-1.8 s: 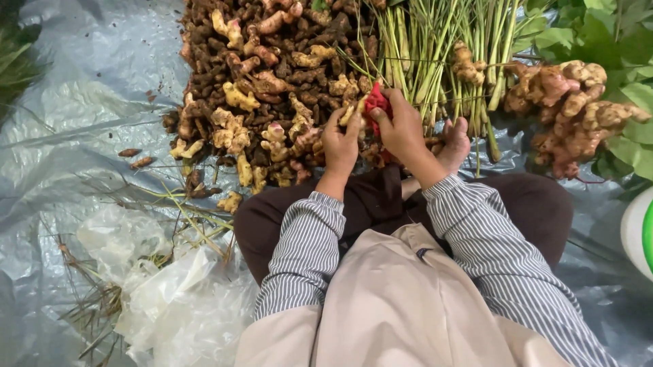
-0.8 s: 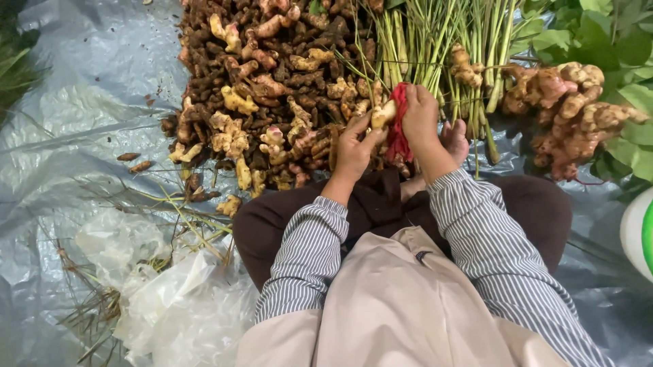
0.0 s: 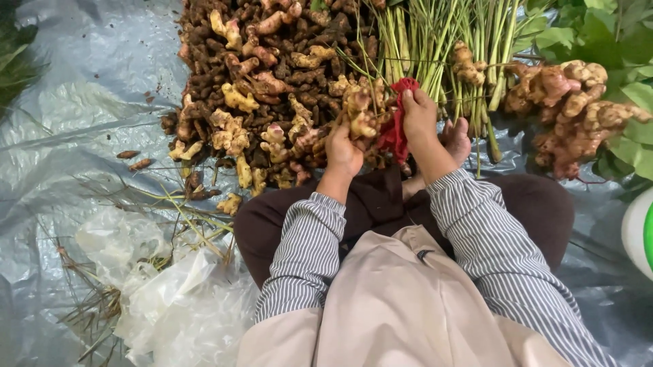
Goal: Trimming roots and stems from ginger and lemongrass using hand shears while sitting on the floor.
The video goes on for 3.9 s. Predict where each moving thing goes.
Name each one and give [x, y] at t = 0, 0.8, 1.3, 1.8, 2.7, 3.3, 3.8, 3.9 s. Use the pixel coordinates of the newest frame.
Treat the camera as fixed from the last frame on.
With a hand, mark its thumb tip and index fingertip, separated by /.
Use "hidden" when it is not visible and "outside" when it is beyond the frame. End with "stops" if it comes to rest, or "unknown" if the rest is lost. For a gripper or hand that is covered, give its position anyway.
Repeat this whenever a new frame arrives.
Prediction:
red cloth: [397, 120] [386, 112] [455, 94] [461, 97] [397, 142] [353, 139] [381, 143] [390, 137]
pale yellow ginger root: [361, 110] [364, 132] [467, 58] [451, 84] stops
pinkish brown knobby ginger root: [305, 142] [305, 142] [305, 142] [305, 142] [306, 149] [340, 162] [365, 163] [372, 160]
left hand: [341, 115]/[345, 106] [360, 126]/[350, 140] [356, 126]/[363, 124] [370, 145]/[373, 140] [316, 153]/[306, 146] [334, 150]/[338, 147] [369, 163]/[369, 153] [372, 162]/[373, 151]
right hand: [409, 92]/[406, 94] [368, 113]/[372, 74] [491, 61]/[490, 66] [485, 66]/[533, 59] [417, 117]/[416, 118] [356, 151]/[347, 126] [383, 116]/[384, 136] [399, 110]/[394, 125]

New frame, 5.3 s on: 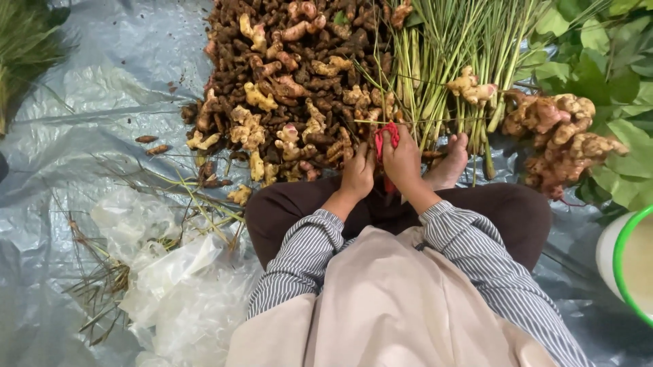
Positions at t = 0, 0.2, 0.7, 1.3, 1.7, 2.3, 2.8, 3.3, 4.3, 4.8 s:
red cloth: [386, 141] [398, 146] [390, 148] [396, 141] [387, 148] [380, 153] [380, 150] [403, 146] [390, 150] [380, 169]
pinkish brown knobby ginger root: hidden [380, 153] [379, 151] [378, 149] [369, 157] [368, 148] [367, 141] [374, 157] [360, 150] [347, 151]
left hand: [371, 150]/[379, 149] [376, 150]/[379, 149] [379, 159]/[372, 174] [375, 150]/[373, 158] [359, 142]/[366, 166] [378, 165]/[372, 163] [353, 143]/[359, 168] [371, 152]/[369, 183] [373, 146]/[361, 155] [356, 144]/[344, 159]
right hand: [383, 134]/[388, 133] [403, 123]/[399, 137] [382, 131]/[391, 145] [390, 123]/[392, 137] [374, 143]/[376, 132] [368, 153]/[379, 146] [376, 138]/[370, 116] [409, 126]/[404, 131] [390, 130]/[388, 140] [382, 148]/[386, 158]

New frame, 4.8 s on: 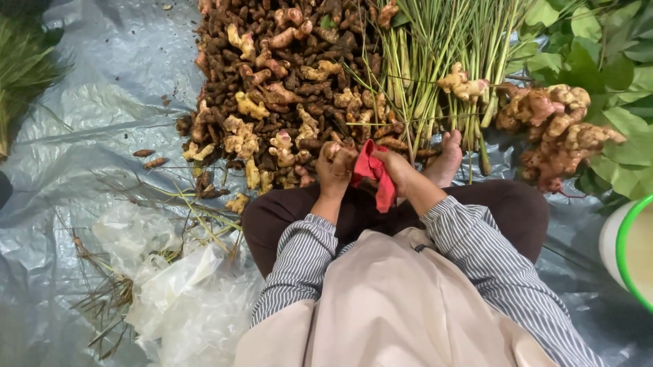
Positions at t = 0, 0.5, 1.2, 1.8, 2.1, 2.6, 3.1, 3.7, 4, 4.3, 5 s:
red cloth: [372, 171] [355, 177] [356, 176] [357, 194] [353, 196] [387, 158] [499, 109] [511, 91] [504, 81] [375, 144] [388, 135]
pinkish brown knobby ginger root: [337, 155] [337, 153] [340, 154] [334, 162] [331, 162] [375, 121] [508, 80] [511, 71] [512, 75] stops
long orange turmeric root: hidden hidden hidden hidden hidden [342, 156] [342, 156] [336, 145] [341, 143] [350, 144] [362, 141]
left hand: [347, 148]/[335, 163] [321, 140]/[325, 139] [329, 139]/[335, 148] [324, 143]/[328, 158] [313, 141]/[326, 156] [328, 135]/[340, 135] [323, 140]/[323, 138] [345, 156]/[330, 135] [347, 144]/[339, 149] [355, 143]/[350, 140] [363, 149]/[355, 146]
right hand: [373, 150]/[378, 160] [350, 163]/[357, 172] [360, 155]/[361, 172] [355, 176]/[355, 182] [352, 177]/[356, 183] [384, 145]/[390, 139] [513, 104]/[533, 71] [531, 80]/[547, 70] [519, 67]/[520, 61] [374, 146]/[367, 128] [378, 122]/[388, 107]

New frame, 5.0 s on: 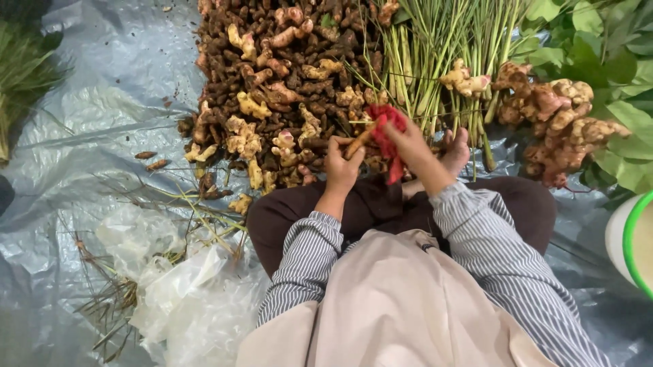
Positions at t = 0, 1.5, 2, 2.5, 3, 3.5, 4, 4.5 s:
red cloth: [387, 135] [384, 136] [383, 138] [370, 158] [386, 147] [375, 142] [375, 142] [388, 146]
long orange turmeric root: [360, 141] [362, 145] [358, 137] [343, 130] [355, 136] [369, 161] [364, 163] [369, 150]
left hand: [361, 149]/[353, 146] [360, 148]/[365, 160] [364, 142]/[368, 152] [349, 137]/[346, 135] [355, 141]/[359, 137] [361, 147]/[368, 153] [364, 154]/[369, 163] [371, 146]/[363, 141]
right hand: [376, 121]/[386, 107] [373, 129]/[380, 121] [373, 128]/[380, 121] [355, 154]/[362, 150] [379, 126]/[381, 141] [371, 142]/[370, 133] [371, 144]/[369, 133] [376, 130]/[382, 130]

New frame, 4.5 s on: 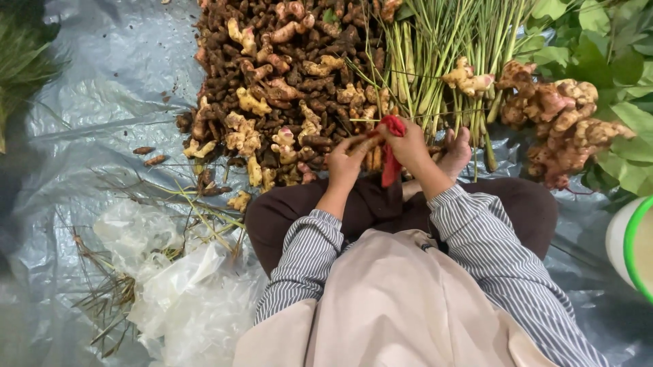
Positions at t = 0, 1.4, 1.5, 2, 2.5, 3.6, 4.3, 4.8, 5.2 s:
red cloth: [391, 145] [401, 164] [401, 154] [448, 35] [449, 83] [399, 83] [363, 159] [393, 153] [375, 169]
long orange turmeric root: [371, 149] [364, 151] [364, 140] outside [457, 53] stops
small reddish ginger piece: [390, 8] [390, 8] [390, 8] [390, 8] [390, 8] [404, 53] hidden hidden hidden
left hand: [373, 144]/[365, 140] [339, 137]/[353, 145] [336, 136]/[351, 140] [343, 134]/[353, 132] [349, 128]/[353, 126] [369, 170]/[380, 167] [358, 157]/[363, 147] [355, 157]/[369, 152] [368, 156]/[366, 159]
right hand: [379, 129]/[385, 128] [377, 157]/[388, 158] [379, 143]/[386, 139] [451, 38]/[455, 28] [440, 64]/[438, 56] [394, 83]/[397, 54] [353, 164]/[354, 141] [402, 125]/[399, 132] [380, 150]/[374, 158]

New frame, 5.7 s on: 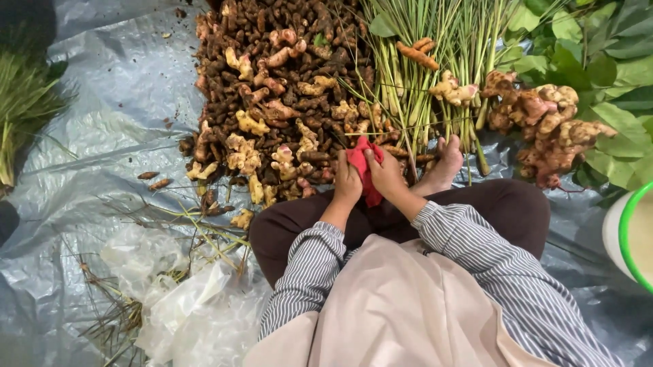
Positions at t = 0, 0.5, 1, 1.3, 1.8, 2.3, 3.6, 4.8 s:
red cloth: [364, 165] [358, 160] [364, 158] [370, 158] [355, 165] [370, 170] [362, 174] [544, 127]
left hand: [354, 157]/[360, 157] [348, 154]/[345, 147] [363, 166]/[360, 152] [360, 159]/[350, 140] [337, 153]/[343, 141] [363, 161]/[348, 140] [340, 155]/[337, 139] [339, 156]/[338, 148]
right hand: [367, 151]/[366, 150] [353, 161]/[356, 153] [362, 159]/[364, 149] [374, 135]/[372, 145] [349, 169]/[347, 146] [361, 145]/[366, 158] [349, 168]/[350, 154] [552, 117]/[557, 93]

